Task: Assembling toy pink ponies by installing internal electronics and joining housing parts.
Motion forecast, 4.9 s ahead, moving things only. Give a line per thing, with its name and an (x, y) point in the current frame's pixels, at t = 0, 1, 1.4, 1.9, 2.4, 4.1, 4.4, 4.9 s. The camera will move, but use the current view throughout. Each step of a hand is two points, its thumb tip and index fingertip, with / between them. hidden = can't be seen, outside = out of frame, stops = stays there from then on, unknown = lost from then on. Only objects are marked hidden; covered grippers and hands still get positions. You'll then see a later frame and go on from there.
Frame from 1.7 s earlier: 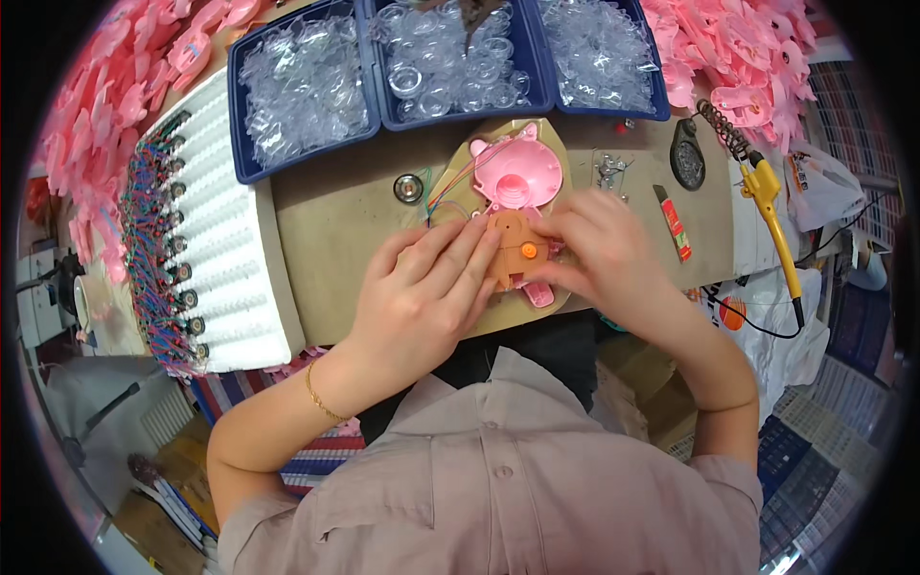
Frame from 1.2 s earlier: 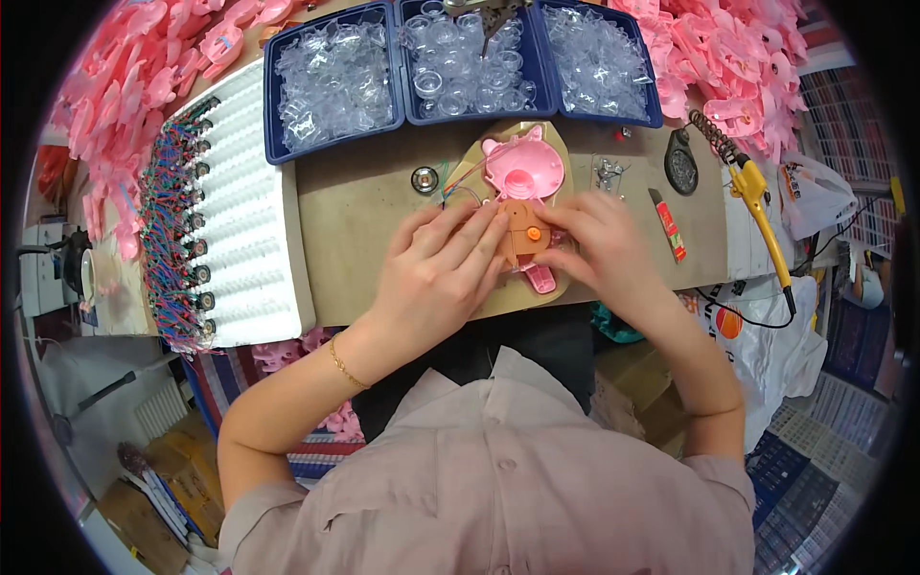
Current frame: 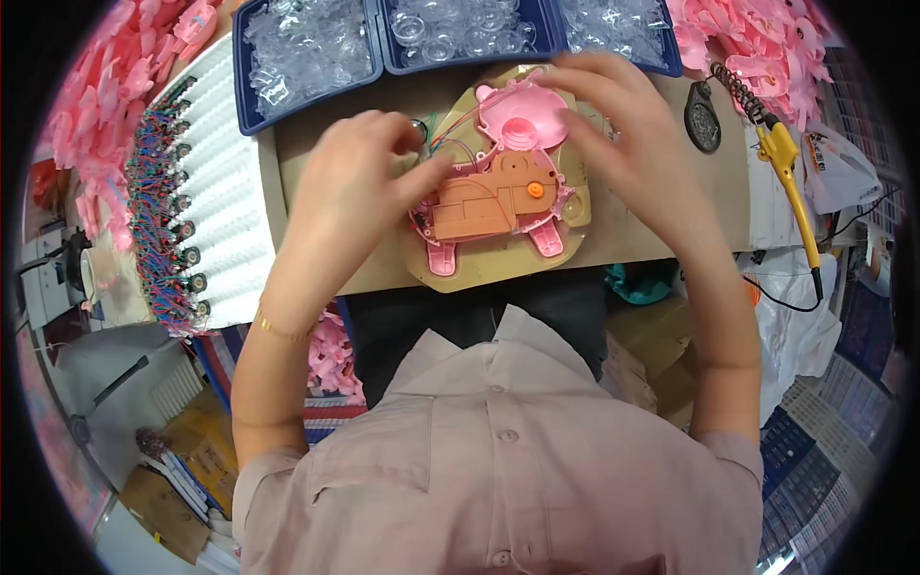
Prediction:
small speaker with colored wires: (415, 134) (560, 118) (544, 122) (524, 137) (516, 135) (525, 135) stops
left hand: (421, 157)/(407, 149) (450, 163)/(451, 160) (463, 177)/(458, 159) (472, 185)/(467, 177) (471, 180)/(471, 176) (479, 235)/(493, 205) (495, 252)/(523, 221) (495, 262)/(515, 233)
right hand: (565, 111)/(550, 79) (537, 126)/(542, 119) (535, 130)/(535, 97) (541, 146)/(526, 118) (534, 138)/(530, 119) (574, 256)/(585, 248) (579, 264)/(585, 259) (577, 198)/(566, 181)

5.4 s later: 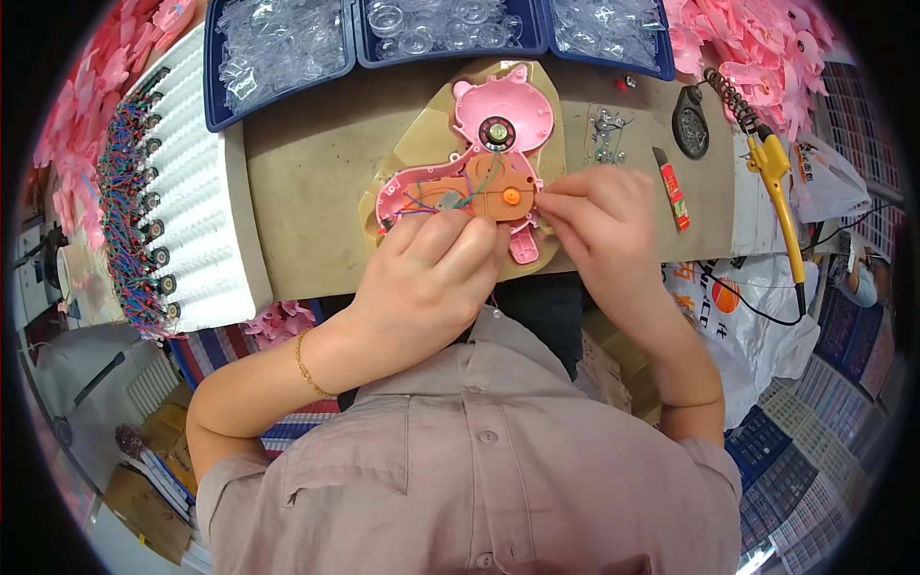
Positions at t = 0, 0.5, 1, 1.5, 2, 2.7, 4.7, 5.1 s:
pink pony housing half with blue lever: hidden hidden hidden hidden hidden outside (307, 165) (414, 166)
left hand: (471, 268)/(488, 232) (473, 272)/(483, 245) (473, 272)/(489, 236) (472, 269)/(492, 230) (375, 265)/(404, 196) (143, 4)/(162, 3) (270, 204)/(300, 172) (421, 231)/(394, 184)
right hand: (554, 216)/(548, 199) (553, 214)/(552, 195) (563, 251)/(546, 210) (574, 228)/(547, 193) (499, 20)/(496, 6) (597, 32)/(578, 14) (487, 283)/(479, 274) (474, 236)/(468, 219)

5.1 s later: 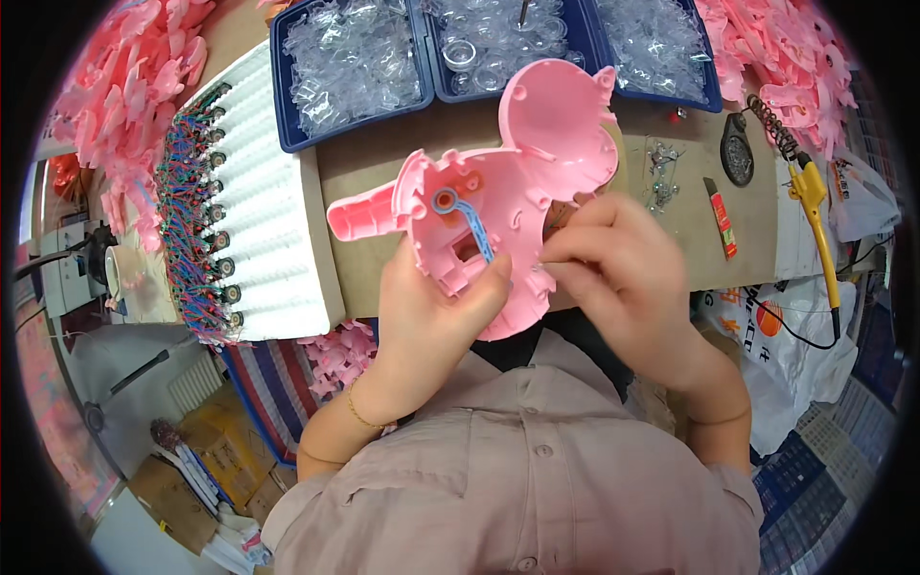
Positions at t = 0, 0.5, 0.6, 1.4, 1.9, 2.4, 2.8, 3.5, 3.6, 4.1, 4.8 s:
pink pony housing half with blue lever: (496, 201) (503, 206) (501, 206) (614, 243) (598, 205) (574, 208) (548, 224) (548, 223) (548, 224) (568, 212) (570, 206)
left hand: (503, 263)/(476, 216) (514, 267)/(489, 224) (513, 268)/(490, 226) (516, 253)/(555, 203) (521, 273)/(537, 241) (544, 301)/(552, 257) (466, 329)/(472, 310) (459, 287)/(462, 254) (463, 280)/(459, 246) (536, 285)/(575, 191) (557, 270)/(550, 203)
right hand: (553, 270)/(550, 255) (532, 255)/(539, 241) (536, 255)/(544, 242) (622, 251)/(574, 171) (602, 246)/(549, 184) (570, 260)/(549, 151) (581, 271)/(506, 205) (580, 277)/(512, 197) (580, 274)/(511, 192) (622, 279)/(618, 281) (612, 137)/(604, 122)

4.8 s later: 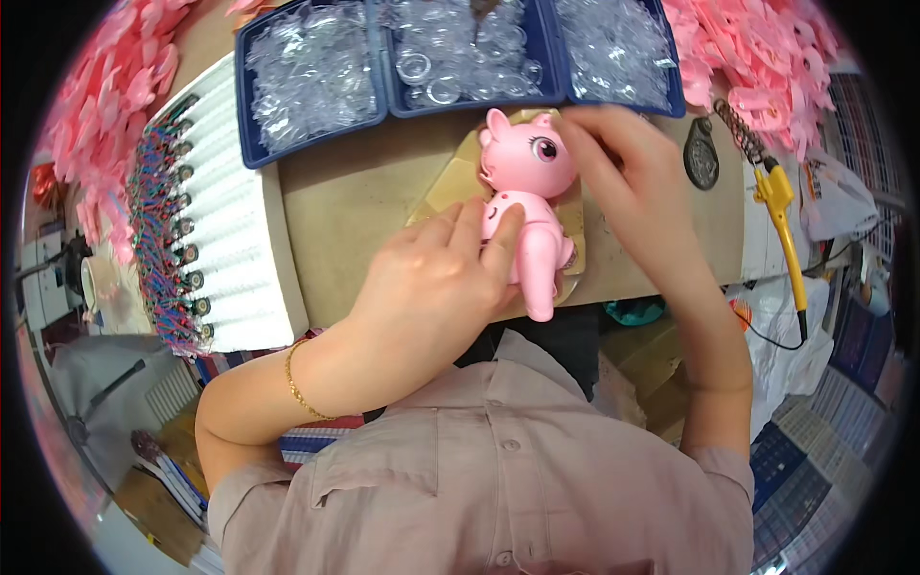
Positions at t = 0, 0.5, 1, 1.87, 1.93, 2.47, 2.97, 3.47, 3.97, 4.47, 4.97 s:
pink pony housing half with blue lever: (523, 216) (545, 211) (531, 206) stops
pneumatic screwdriver with blue hose: outside outside outside outside outside outside (831, 163) (836, 344) (719, 573) hidden (686, 110)
left hand: (510, 279)/(502, 214) (512, 286)/(510, 217) (508, 272)/(534, 194) (551, 243)/(530, 168) (550, 243)/(531, 168) (536, 232)/(528, 164) (503, 229)/(523, 162) (516, 219)/(528, 155) (495, 223)/(523, 164) (359, 55)/(347, 49) (335, 29)/(323, 42)
right hand: (565, 148)/(559, 132) (506, 118)/(514, 111) (575, 28)/(569, 62) unknown

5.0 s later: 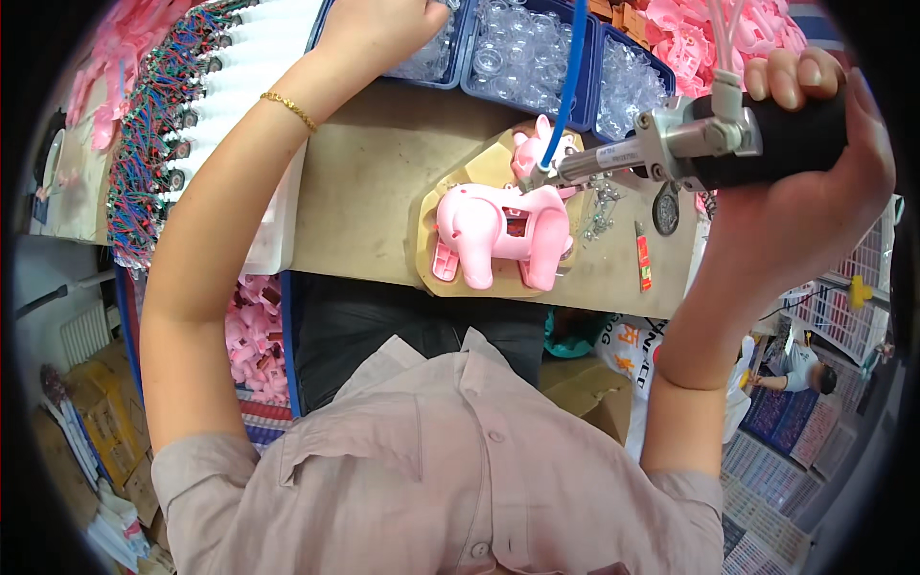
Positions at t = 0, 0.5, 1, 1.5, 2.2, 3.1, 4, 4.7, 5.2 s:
pink pony housing half: (446, 263) (446, 263) (446, 263) (446, 263) (446, 263) hidden hidden (480, 211) (421, 246)
pink pony housing half with blue lever: (515, 213) (515, 213) (515, 213) (515, 213) (515, 213) (505, 204) (500, 203) (435, 227) (420, 338)
pneumatic screwdriver with blue hose: (712, 141) (720, 79) (688, 105) (744, 175) (805, 87) hidden outside stops
small clear plastic insert: hidden (405, 123) hidden hidden (462, 294) (504, 216) hidden hidden hidden
left hand: outside/(415, 5) (404, 145)/(388, 154) (456, 331)/(441, 331) (452, 336)/(443, 337) (439, 321)/(429, 319) (483, 249)/(492, 183) (481, 258)/(519, 194) (453, 244)/(471, 205) (434, 326)/(425, 233)

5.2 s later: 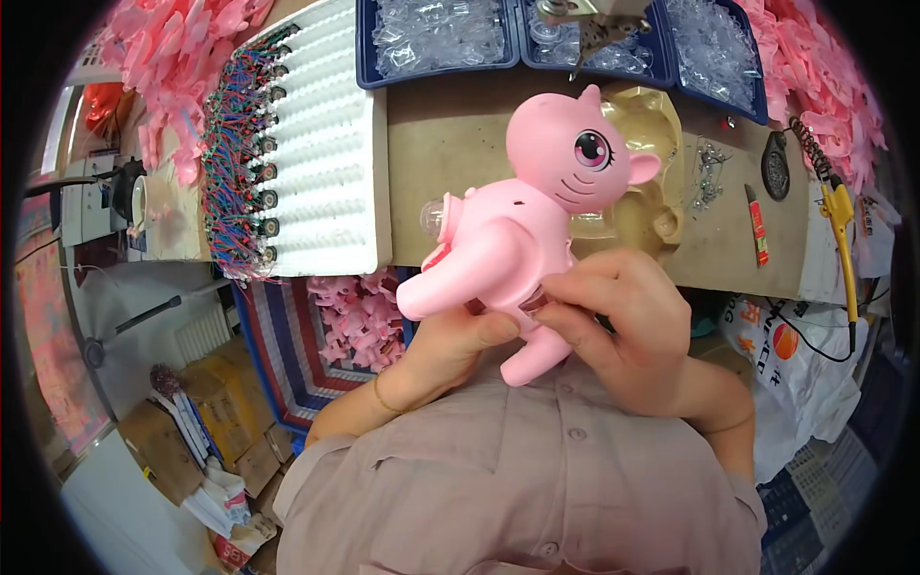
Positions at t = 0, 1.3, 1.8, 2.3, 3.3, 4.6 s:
pink pony housing half: (515, 237) (524, 265) (474, 259) hidden hidden hidden
pink pony housing half with blue lever: (526, 328) (510, 301) (506, 275) hidden hidden hidden
left hand: (519, 325)/(519, 222) (518, 333)/(519, 246) (390, 263)/(515, 274) (220, 258)/(239, 250) outside outside
right hand: (547, 323)/(556, 290) (691, 127)/(610, 159) (483, 294)/(506, 121) (616, 182)/(611, 165) (716, 46)/(707, 55) unknown

